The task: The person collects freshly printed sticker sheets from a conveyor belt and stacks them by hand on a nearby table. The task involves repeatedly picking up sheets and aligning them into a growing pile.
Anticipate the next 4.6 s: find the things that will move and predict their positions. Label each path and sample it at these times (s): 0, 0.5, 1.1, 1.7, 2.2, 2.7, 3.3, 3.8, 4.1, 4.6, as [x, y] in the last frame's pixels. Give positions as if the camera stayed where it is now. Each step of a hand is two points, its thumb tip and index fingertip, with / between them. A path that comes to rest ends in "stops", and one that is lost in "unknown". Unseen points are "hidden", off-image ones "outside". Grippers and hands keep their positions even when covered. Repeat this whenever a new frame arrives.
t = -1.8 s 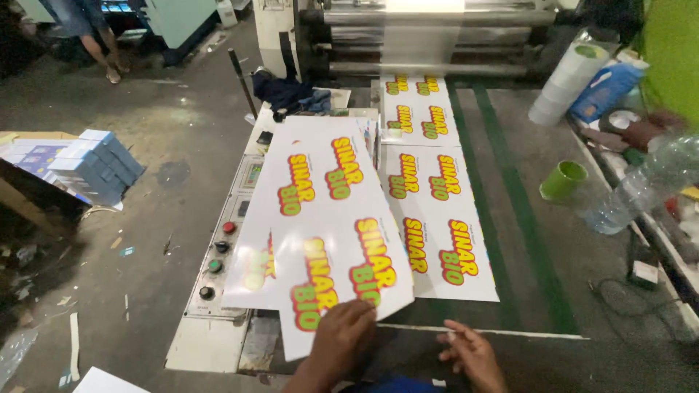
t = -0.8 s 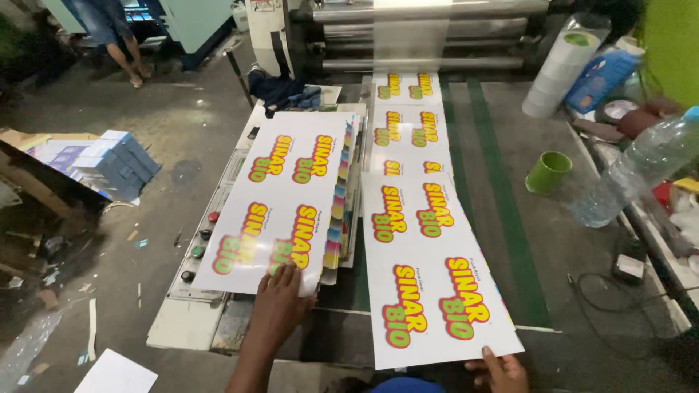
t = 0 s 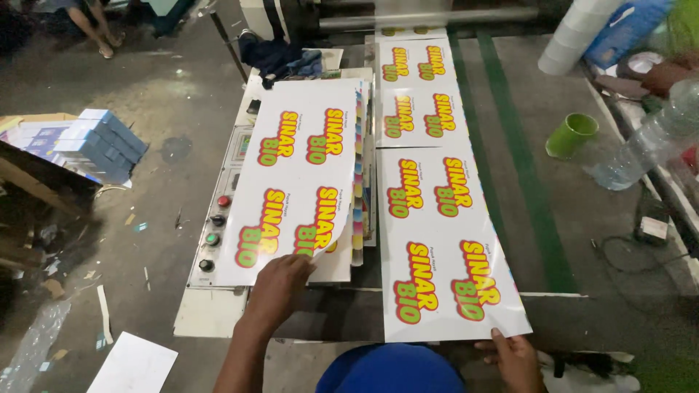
SINAR BIO sticker sheet: [441, 235] [414, 198] [341, 38] stops
SINAR BIO sticker sheet: [293, 177] [284, 173] [285, 211] [337, 211] [443, 216] [432, 222] [415, 184] [389, 155] [387, 134] [302, 76]
SINAR BIO sticker sheet: hidden hidden hidden [279, 171] [279, 171] [291, 170] [277, 168] [276, 172] [274, 165] [313, 174]
left hand: [311, 269]/[308, 268] [292, 259]/[290, 249] [371, 307]/[369, 295] [344, 293]/[346, 270] [297, 280]/[298, 267] [289, 271]/[292, 263] [272, 257]/[270, 246] [304, 260]/[301, 252] [305, 259]/[302, 250] [379, 283]/[379, 268]
right hand: [494, 331]/[490, 323] [484, 278]/[481, 276] [394, 304]/[390, 289] [447, 292]/[443, 291] [512, 319]/[508, 315] [507, 327]/[504, 324] [492, 289]/[496, 283] [422, 247]/[434, 225] [421, 226]/[434, 204] [395, 276]/[383, 277]

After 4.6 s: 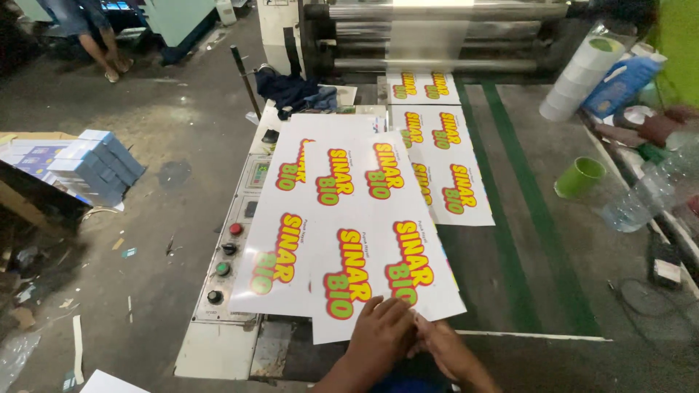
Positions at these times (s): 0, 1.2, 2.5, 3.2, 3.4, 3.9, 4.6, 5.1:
SINAR BIO sticker sheet: [363, 221] [456, 263] [443, 158] stops
SINAR BIO sticker sheet: [295, 213] [317, 220] [399, 256] [467, 274] [465, 275] [455, 251] [451, 166] [451, 166]
SINAR BIO sticker sheet: hidden hidden [310, 219] [320, 217] [320, 217] [318, 223] [351, 254] [425, 251]
left hand: [410, 332]/[410, 316] [327, 316]/[326, 309] [367, 342]/[361, 321] [320, 314]/[314, 311] [317, 317]/[315, 312] [308, 301]/[304, 296] [423, 376]/[420, 354] [365, 358]/[356, 318]
right hand: [418, 322]/[405, 323] [491, 342]/[488, 335] [486, 351]/[479, 346] [534, 381]/[529, 378] [527, 382]/[522, 375] [509, 335]/[507, 330] [434, 355]/[423, 349] [500, 355]/[493, 351]

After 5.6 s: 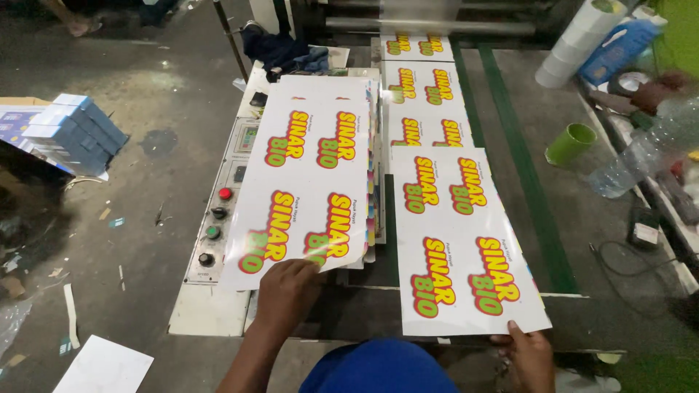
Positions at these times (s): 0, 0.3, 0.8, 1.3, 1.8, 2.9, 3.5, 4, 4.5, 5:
SINAR BIO sticker sheet: [457, 227] [457, 230] [441, 216] [428, 158] [417, 127] [396, 26] [396, 26] [396, 26] [396, 26] hidden
SINAR BIO sticker sheet: [306, 182] [303, 185] [304, 181] [298, 173] [297, 153] [330, 141] [433, 171] [421, 147] [403, 88] [403, 88]
SINAR BIO sticker sheet: hidden hidden hidden hidden hidden hidden [303, 169] [301, 167] [289, 155] [359, 168]
left hand: [317, 282]/[316, 270] [319, 276]/[318, 272] [314, 280]/[317, 268] [311, 273]/[313, 261] [323, 254]/[324, 242] [396, 278]/[400, 256] [313, 274]/[314, 251] [303, 272]/[304, 254] [296, 251]/[298, 236] [388, 282]/[386, 261]
right hand: [511, 323]/[507, 320] [512, 327]/[509, 324] [491, 306]/[488, 305] [470, 229]/[467, 228] [426, 211]/[434, 199] [410, 261]/[399, 257] [488, 274]/[485, 270] [470, 237]/[467, 237] [449, 239]/[446, 234] [417, 261]/[416, 253]

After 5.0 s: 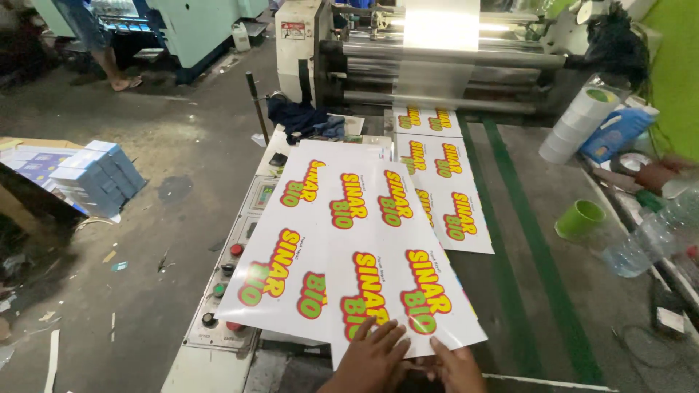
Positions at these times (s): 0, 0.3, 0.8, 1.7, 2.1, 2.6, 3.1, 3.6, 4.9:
SINAR BIO sticker sheet: [384, 246] [423, 264] [454, 286] [452, 226] [452, 226] [452, 226] [452, 226] [452, 226] hidden
SINAR BIO sticker sheet: [306, 229] [306, 229] [315, 233] [300, 233] [335, 273] [411, 292] [471, 321] [474, 299] [438, 203]
SINAR BIO sticker sheet: hidden hidden hidden [335, 247] [335, 247] [335, 247] [349, 254] [369, 240] hidden
left hand: [403, 363]/[402, 339] [351, 354]/[338, 316] [319, 342]/[318, 334] [286, 311]/[286, 298] [400, 386]/[399, 364] [337, 374]/[331, 344] [322, 333]/[320, 324] [311, 321]/[309, 311] unknown
right hand: [433, 339]/[431, 328] [487, 358]/[485, 352] outside/[510, 390] [480, 347]/[476, 339] [408, 380]/[398, 372] outside/[499, 391] outside outside unknown

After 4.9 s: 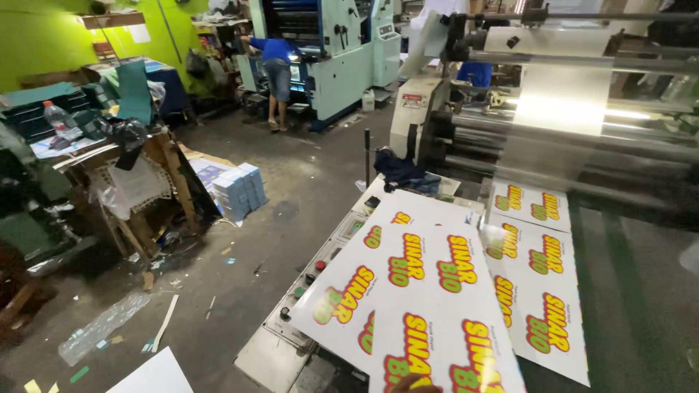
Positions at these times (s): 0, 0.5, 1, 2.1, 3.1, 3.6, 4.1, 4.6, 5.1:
SINAR BIO sticker sheet: hidden hidden [546, 390] [621, 247] stops
SINAR BIO sticker sheet: [366, 273] [366, 273] [412, 240] [542, 300] [548, 321] [595, 373] [594, 353] [600, 250] [600, 250]
SINAR BIO sticker sheet: hidden hidden hidden hidden [406, 279] [406, 279] [416, 282] [430, 290] [454, 314]

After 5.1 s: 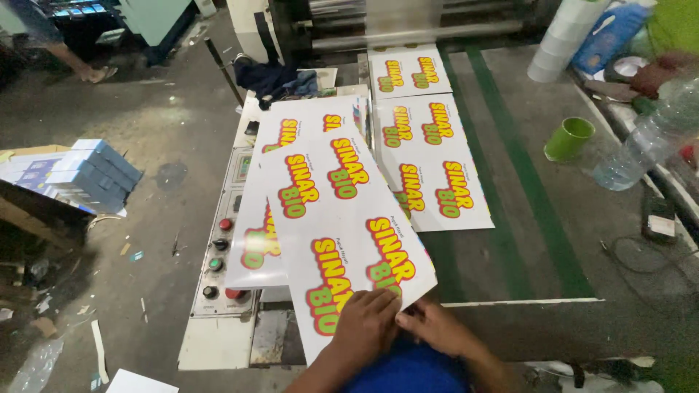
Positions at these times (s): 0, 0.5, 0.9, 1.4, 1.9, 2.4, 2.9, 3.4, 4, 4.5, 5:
SINAR BIO sticker sheet: [339, 224] [371, 219] [448, 219] [458, 238] [437, 201] [429, 151] stops
SINAR BIO sticker sheet: hidden [293, 183] [293, 183] [306, 182] [305, 191] [309, 199] [353, 212] [406, 211] [453, 237] [436, 201] [423, 177]
SINAR BIO sticker sheet: hidden hidden hidden hidden hidden hidden [297, 187] [297, 187] [310, 181] [301, 184] [293, 192]
left hand: [398, 323]/[398, 301] [359, 307]/[352, 289] [320, 294]/[315, 273] [306, 288]/[313, 272] [314, 291]/[317, 282] [332, 298]/[331, 286] [406, 326]/[401, 307] [342, 304]/[322, 264] [317, 281]/[315, 280] [308, 284]/[312, 278] [323, 291]/[322, 281]
right hand: [400, 320]/[394, 309] [450, 295]/[446, 289] [511, 315]/[515, 302] [513, 336]/[515, 328] [471, 277]/[470, 273] [461, 294]/[457, 285] [409, 304]/[402, 301] [476, 304]/[474, 294] [508, 335]/[509, 327] [481, 275]/[478, 275] [475, 302]/[472, 292]

